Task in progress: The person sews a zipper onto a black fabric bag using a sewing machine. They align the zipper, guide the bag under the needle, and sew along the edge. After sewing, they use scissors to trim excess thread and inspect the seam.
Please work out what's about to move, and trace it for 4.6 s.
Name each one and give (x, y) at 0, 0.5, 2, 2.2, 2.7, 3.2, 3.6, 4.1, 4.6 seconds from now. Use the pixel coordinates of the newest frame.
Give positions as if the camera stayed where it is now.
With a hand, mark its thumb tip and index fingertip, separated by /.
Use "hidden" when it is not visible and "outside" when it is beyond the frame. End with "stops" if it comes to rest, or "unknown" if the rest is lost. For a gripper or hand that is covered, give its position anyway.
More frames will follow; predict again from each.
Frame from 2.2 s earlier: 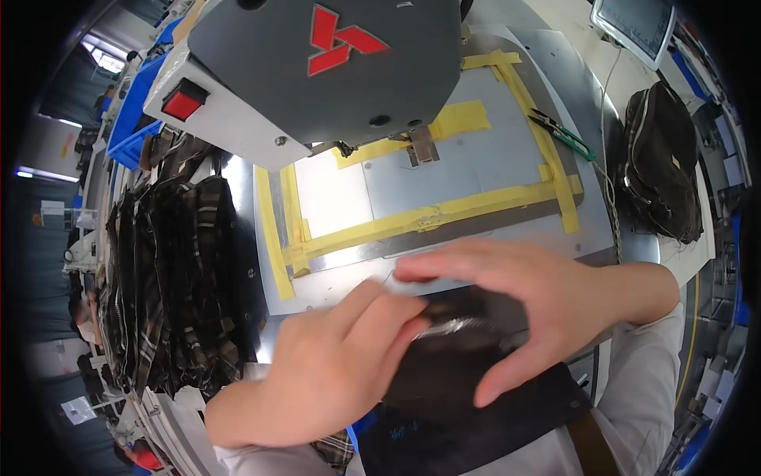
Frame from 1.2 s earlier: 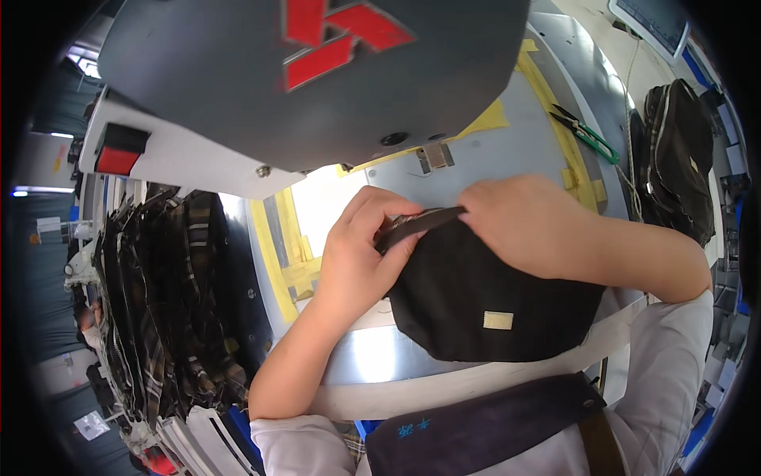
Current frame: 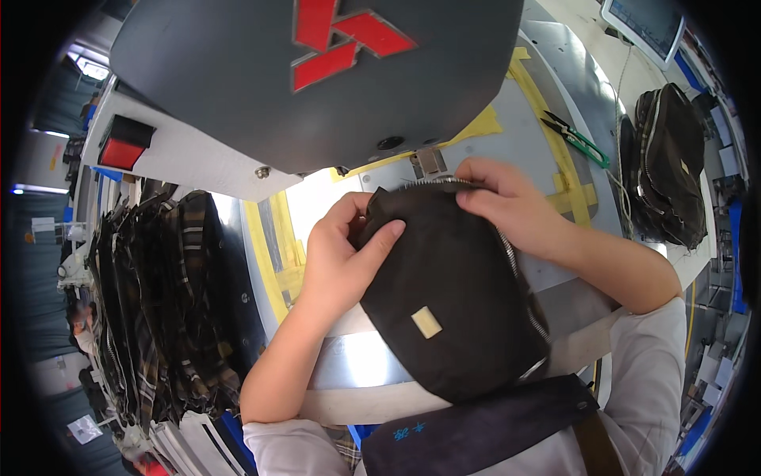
black zippered fabric bag with gold label: (452, 292) (444, 308) (444, 319) stops
left hand: (395, 227)/(384, 208) (401, 224)/(393, 213) (414, 256)/(423, 251) (414, 250)/(416, 248) (412, 247)/(414, 235) (415, 239)/(419, 233) (408, 238)/(398, 227) (416, 242)/(418, 220) (423, 241)/(420, 231)
right hand: (451, 200)/(444, 191) (437, 228)/(442, 206) (440, 242)/(435, 224) (433, 234)/(428, 225) (430, 218)/(438, 213) (438, 236)/(443, 231) (446, 240)/(435, 222) (459, 245)/(440, 233) (431, 220)/(443, 222)

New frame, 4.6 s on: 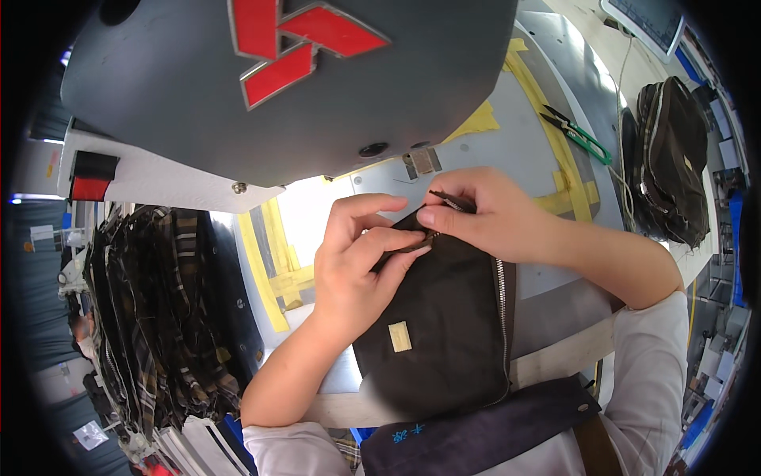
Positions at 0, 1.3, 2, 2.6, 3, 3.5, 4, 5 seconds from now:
left hand: (417, 245)/(413, 235) (408, 243)/(399, 228) (399, 233)/(389, 223) (407, 241)/(405, 226) (411, 252)/(410, 239) (403, 240)/(396, 230) (410, 245)/(412, 235) (409, 240)/(403, 231)
right hand: (425, 223)/(438, 225) (430, 236)/(436, 228) (444, 208)/(439, 196) (438, 230)/(433, 221) (424, 225)/(426, 224) (435, 233)/(434, 225) (432, 228)/(434, 221) (435, 231)/(440, 226)

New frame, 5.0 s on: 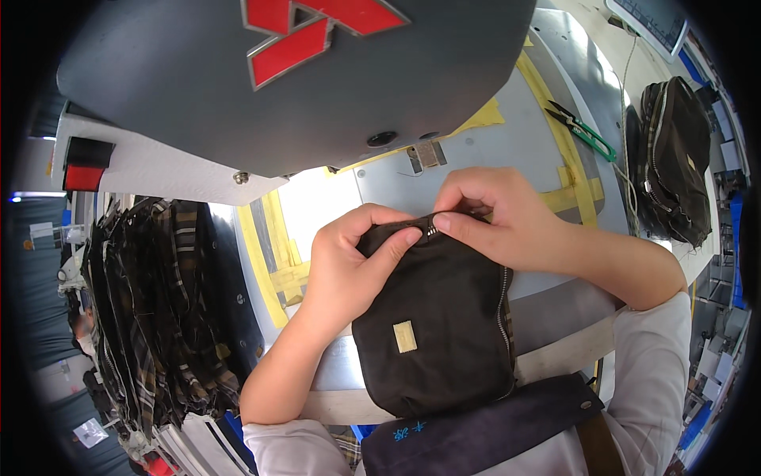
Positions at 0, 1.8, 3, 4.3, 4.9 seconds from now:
left hand: (413, 234)/(406, 226) (405, 227)/(401, 218) (407, 227)/(401, 220) (418, 280)/(431, 289) (417, 243)/(416, 233)
right hand: (440, 225)/(445, 221) (429, 230)/(432, 216) (433, 235)/(435, 220) (461, 271)/(455, 264) (449, 254)/(446, 232)

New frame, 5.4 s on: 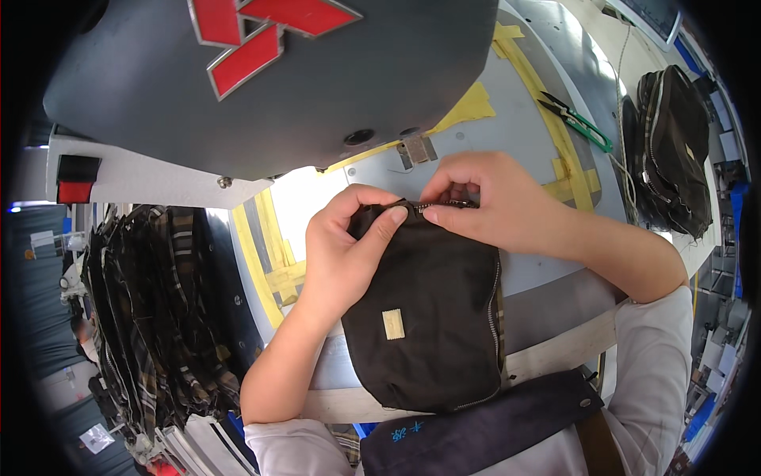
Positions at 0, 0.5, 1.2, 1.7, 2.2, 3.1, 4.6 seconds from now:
black zippered fabric bag with gold label: (427, 309) (430, 310) (430, 310) (430, 310) (442, 292) (449, 272) (445, 273)
left hand: (399, 211)/(393, 205) (402, 218)/(398, 207) (402, 213)/(395, 205) (402, 211)/(395, 203) (403, 182)/(390, 178) (402, 156)/(386, 153) (402, 145)/(387, 140)
right hand: (430, 216)/(432, 205) (430, 220)/(434, 207) (433, 217)/(431, 203) (431, 220)/(435, 203) (440, 172)/(447, 164) (443, 143)/(437, 134) (444, 170)/(424, 156)

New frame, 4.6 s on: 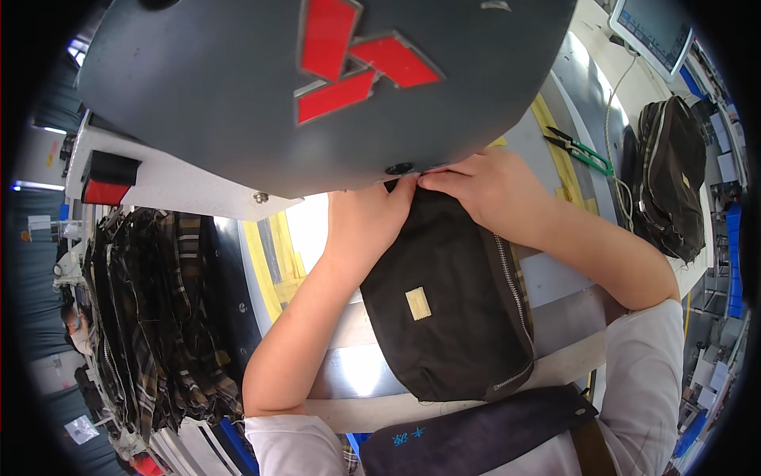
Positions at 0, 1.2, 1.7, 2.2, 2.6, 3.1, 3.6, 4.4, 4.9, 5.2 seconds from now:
black zippered fabric bag with gold label: (448, 292) (449, 293) (449, 292) (451, 293) (445, 290) (442, 291) (430, 293) stops
left hand: (414, 168)/(399, 161) (417, 229)/(418, 192) (417, 227)/(418, 191) (416, 228)/(416, 189) (411, 225)/(417, 190) (407, 226)/(418, 191) (407, 219)/(420, 189) (403, 223)/(414, 189) stops
right hand: (453, 194)/(435, 179) (452, 170)/(450, 159) (452, 170)/(447, 163) (454, 176)/(450, 178) (450, 173)/(447, 177) (451, 184)/(448, 174) (455, 186)/(444, 174) (462, 211)/(443, 188) stops

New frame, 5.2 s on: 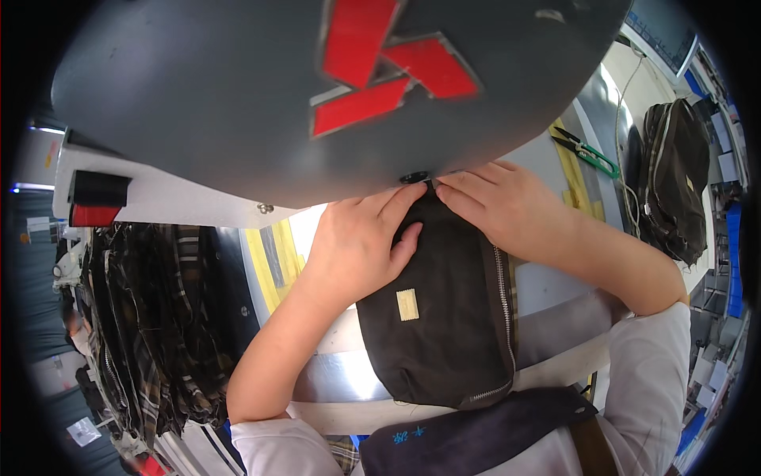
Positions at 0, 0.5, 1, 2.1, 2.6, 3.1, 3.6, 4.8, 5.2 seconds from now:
black zippered fabric bag with gold label: (440, 296) (440, 294) (438, 281) (449, 293) (447, 289) (444, 277) (445, 281) (443, 365) (442, 363)
green-handled thread scissors: (587, 151) (587, 151) (587, 151) (587, 151) (587, 151) (587, 151) (587, 151) (587, 151) (576, 178)
left hand: (406, 228)/(418, 191) (402, 225)/(414, 188) (401, 209)/(407, 175) (414, 226)/(420, 191) (411, 220)/(417, 188) (404, 201)/(407, 173) (406, 204)/(410, 176) (436, 304)/(434, 278) (439, 304)/(438, 280)
right hand: (470, 211)/(453, 192) (469, 207)/(452, 188) (466, 191)/(451, 174) (474, 210)/(456, 189) (473, 203)/(454, 183) (471, 189)/(453, 171) (472, 190)/(454, 174) (552, 215)/(555, 192) (569, 188)/(570, 169)

